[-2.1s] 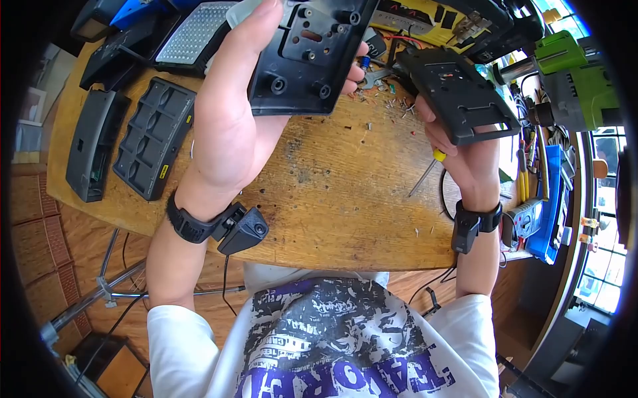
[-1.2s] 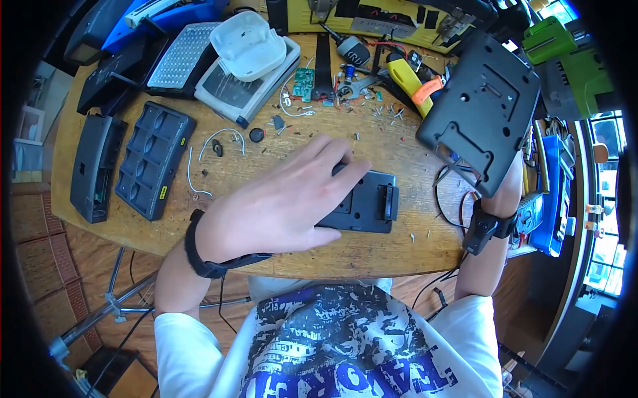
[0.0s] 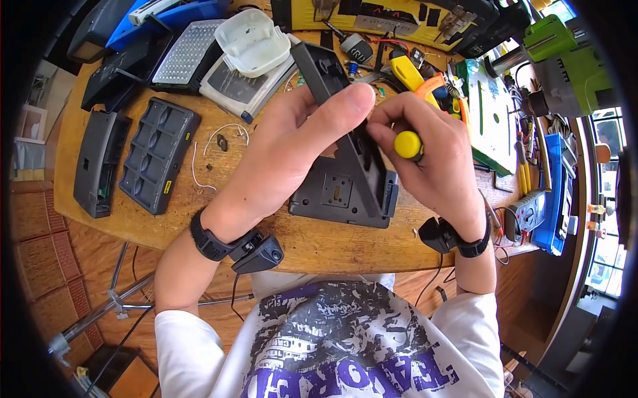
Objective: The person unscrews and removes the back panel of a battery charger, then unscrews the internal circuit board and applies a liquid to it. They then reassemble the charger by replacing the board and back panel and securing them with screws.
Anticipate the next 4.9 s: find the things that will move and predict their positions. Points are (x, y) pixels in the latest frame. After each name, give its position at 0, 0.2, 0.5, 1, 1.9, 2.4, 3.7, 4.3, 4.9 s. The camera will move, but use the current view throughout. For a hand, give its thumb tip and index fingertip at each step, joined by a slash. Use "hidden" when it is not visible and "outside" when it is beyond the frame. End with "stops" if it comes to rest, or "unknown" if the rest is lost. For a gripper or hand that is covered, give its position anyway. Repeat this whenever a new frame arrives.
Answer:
black plastic casing shell with slot opening: (344, 129) (347, 135) (342, 135) (313, 107) (332, 120) (340, 135) (339, 129) (339, 140) (325, 99)
green and yellow screwdriver: (409, 146) (404, 145) (420, 141) (376, 130) (443, 144) (443, 167) (421, 176) (413, 200) (402, 146)
small silver screw: hidden hidden hidden hidden (373, 133) (375, 146) (377, 139) hidden hidden
left hand: (357, 90)/(365, 98) (386, 117)/(368, 109) (372, 93)/(357, 111) (289, 43)/(334, 68) (357, 141)/(354, 80) (369, 189)/(356, 85) (366, 177)/(360, 78) (315, 55)/(366, 102) (337, 136)/(340, 38)
right hand: (379, 138)/(383, 121) (383, 142)/(383, 123) (388, 129)/(391, 116) (379, 136)/(370, 126) (377, 142)/(384, 125) (380, 153)/(389, 140) (377, 146)/(389, 133) (378, 160)/(386, 151) (393, 151)/(395, 136)

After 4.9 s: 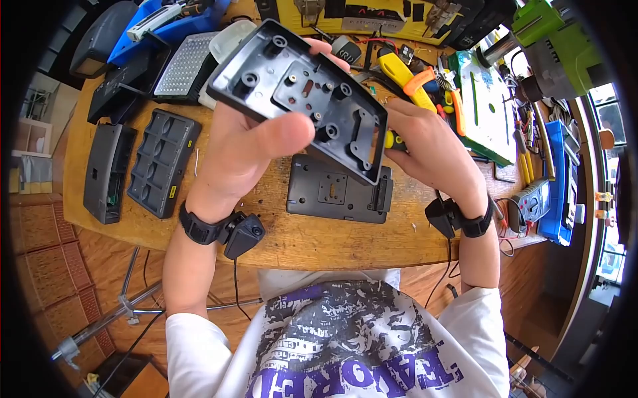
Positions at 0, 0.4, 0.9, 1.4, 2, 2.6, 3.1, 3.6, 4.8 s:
black plastic casing panel with clip and square plate: (338, 190) (329, 197) (374, 114) (350, 109) (354, 112) (370, 171) (352, 161) (347, 143) (358, 148)
black plastic casing shell with slot opening: (301, 99) (256, 73) (305, 101) (308, 101) (318, 109) hidden hidden hidden hidden
green and yellow screwdriver: (393, 140) (354, 195) (425, 147) (412, 143) (405, 145) (372, 181) (388, 188) (391, 183) (400, 184)
left hand: (302, 130)/(317, 42) (263, 141)/(266, 8) (370, 195)/(346, 72) (371, 196)/(351, 69) (374, 194)/(351, 74) (320, 220)/(329, 116) (303, 219)/(318, 146) (303, 211)/(320, 125) (298, 216)/(316, 141)
right hand: (384, 146)/(385, 131) (358, 229)/(347, 161) (379, 184)/(385, 85) (367, 181)/(372, 82) (366, 177)/(370, 81) (369, 205)/(372, 147) (390, 223)/(383, 147) (395, 217)/(383, 135) (407, 215)/(401, 148)

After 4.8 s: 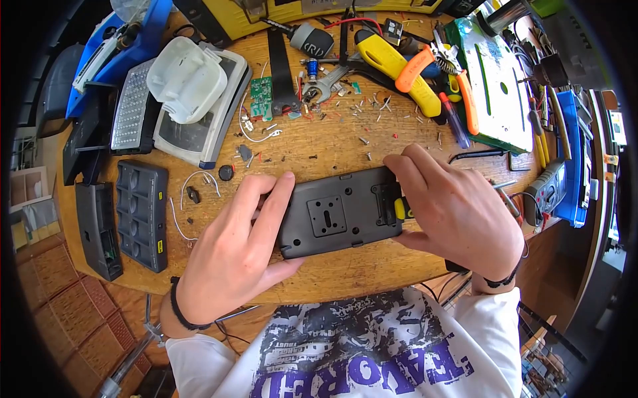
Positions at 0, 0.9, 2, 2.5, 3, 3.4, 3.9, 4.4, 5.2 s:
black plastic casing panel with clip and square plate: (337, 213) (332, 215) (325, 217) (325, 217) (326, 216) (326, 216) (326, 216) (323, 212) (317, 206)
green and yellow screwdriver: (402, 208) (404, 149) (383, 206) (374, 211) (438, 200) (443, 214) (416, 217) (405, 225) (358, 198)
small silver screw: (369, 156) (354, 146) (338, 195) (335, 196) (332, 196) stops
right hand: (412, 240)/(400, 165) (387, 156)/(373, 143) (380, 195)/(357, 184) (362, 195)/(354, 185) (373, 248)/(416, 143) (531, 350)/(474, 195) (467, 355)/(439, 190) (437, 362)/(424, 198) (324, 226)/(348, 173)

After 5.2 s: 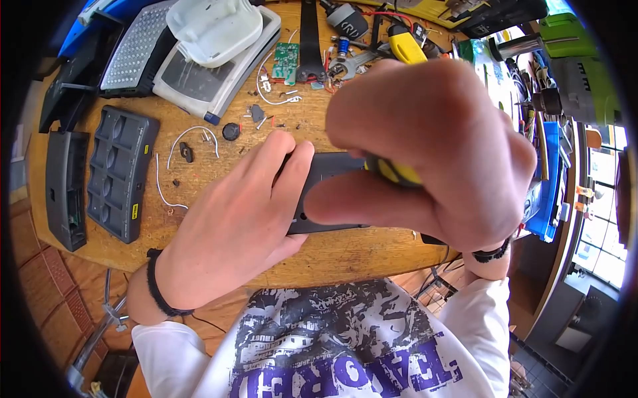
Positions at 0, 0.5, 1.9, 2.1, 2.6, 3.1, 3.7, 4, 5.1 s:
black plastic casing panel with clip and square plate: (334, 179) (342, 192) (344, 193) (344, 193) (347, 196) (349, 196) (349, 194) (349, 196) (374, 216)
green and yellow screwdriver: (391, 171) (406, 178) (427, 181) (429, 174) (432, 184) (435, 181) (435, 173) (432, 172) hidden
left hand: (287, 235)/(303, 154) (290, 235)/(308, 153) (291, 233)/(307, 152) (291, 235)/(307, 154) (296, 239)/(310, 162) (299, 238)/(317, 157) (299, 235)/(314, 158) (299, 235)/(316, 159) (367, 239)/(390, 172)
right hand: (350, 197)/(385, 146) (411, 264)/(427, 117) (396, 195)/(437, 166) (425, 186)/(456, 167) (416, 191)/(443, 171) (422, 192)/(451, 168) (411, 186)/(448, 153) (406, 166)/(448, 143) (435, 185)/(462, 165)

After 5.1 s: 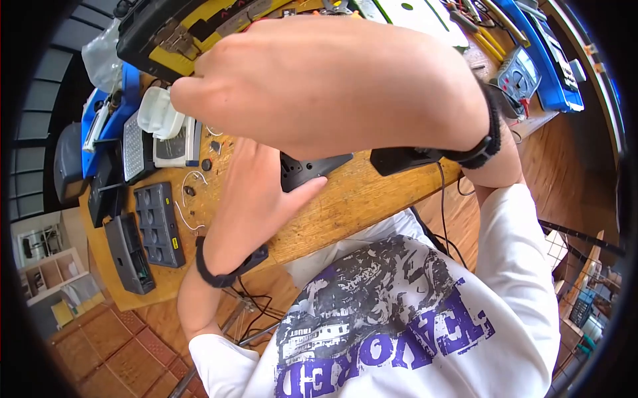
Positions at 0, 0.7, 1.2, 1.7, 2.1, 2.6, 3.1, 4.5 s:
black plastic casing panel with clip and square plate: (307, 167) (306, 166) (303, 161) (305, 158) (299, 144) (223, 125) (227, 125) (255, 151)
green and yellow screwdriver: hidden hidden hidden (271, 107) (277, 36) (336, 23) (332, 65) (296, 84)
left hand: (319, 189)/(296, 128) (315, 179)/(292, 134) (324, 175)/(299, 134) (316, 178)/(297, 129) (316, 173)/(283, 111) (210, 121)/(234, 95) (226, 113)/(245, 98) (268, 175)/(265, 146)
right hand: (245, 119)/(234, 98) (258, 104)/(263, 90) (257, 110)/(245, 84) (265, 117)/(272, 74) (247, 90)/(293, 25) (328, 22)/(335, 9) (334, 64)/(336, 47) (294, 148)/(287, 140)

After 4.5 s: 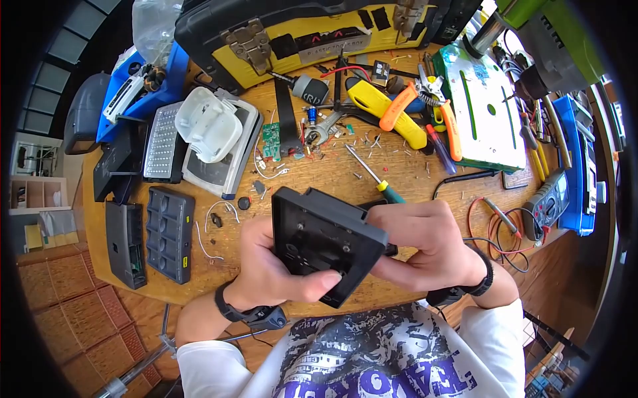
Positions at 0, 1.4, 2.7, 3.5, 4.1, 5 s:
black plastic casing panel with clip and square plate: (324, 246) (333, 237) (318, 212) (318, 220) (305, 234) (259, 242)
left hand: (334, 278)/(332, 238) (341, 272)/(338, 232) (326, 219)/(324, 201) (327, 226)/(326, 198) (297, 207)/(315, 208) (285, 243)/(302, 180)
right hand: (364, 257)/(362, 251) (375, 269)/(355, 244) (367, 229)/(341, 200) (358, 236)/(342, 209) (347, 274)/(329, 226) (413, 148)/(338, 155)

